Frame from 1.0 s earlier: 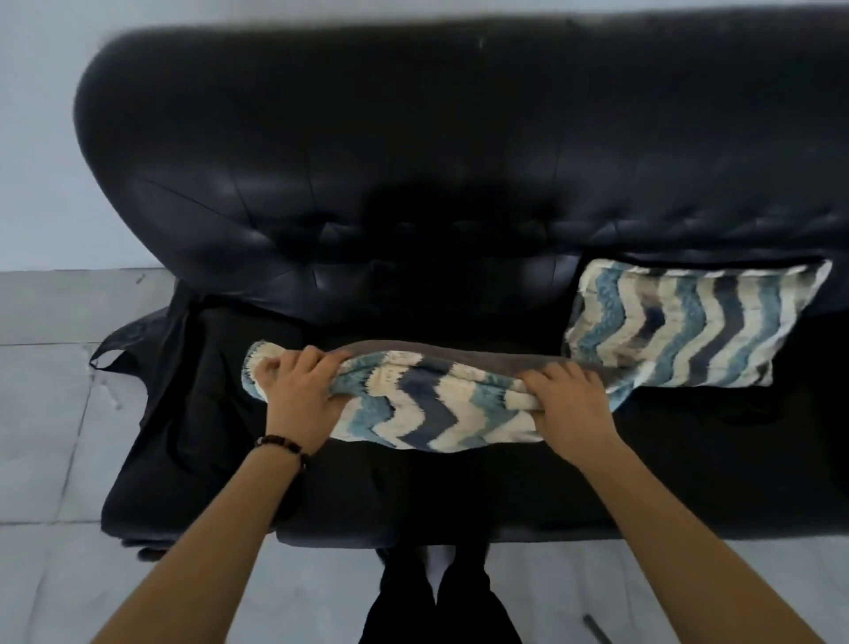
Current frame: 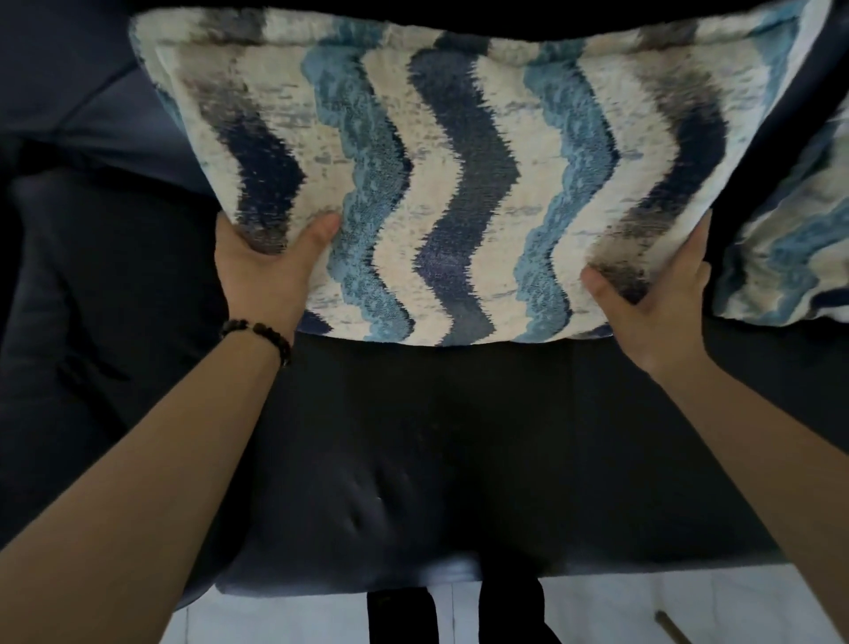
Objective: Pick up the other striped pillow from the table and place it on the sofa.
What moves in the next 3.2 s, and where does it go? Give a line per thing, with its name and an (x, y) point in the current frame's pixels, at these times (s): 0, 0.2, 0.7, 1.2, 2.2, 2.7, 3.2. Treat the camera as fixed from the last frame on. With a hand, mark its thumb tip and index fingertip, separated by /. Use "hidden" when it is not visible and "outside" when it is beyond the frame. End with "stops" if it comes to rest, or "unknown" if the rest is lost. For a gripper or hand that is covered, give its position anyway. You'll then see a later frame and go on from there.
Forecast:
blue and cream striped pillow: (464, 183) (460, 172) (460, 165) (458, 171) (461, 189) (464, 176) (467, 183)
left hand: (331, 224)/(269, 201) (328, 201)/(247, 177) (373, 127)/(351, 43) (362, 241)/(324, 172) (373, 289)/(318, 254) unknown
right hand: (592, 271)/(710, 218) (578, 260)/(683, 206) (441, 170)/(458, 67) (477, 286)/(520, 196) (459, 325)/(465, 272) (612, 261)/(722, 230) (597, 242)/(673, 232)

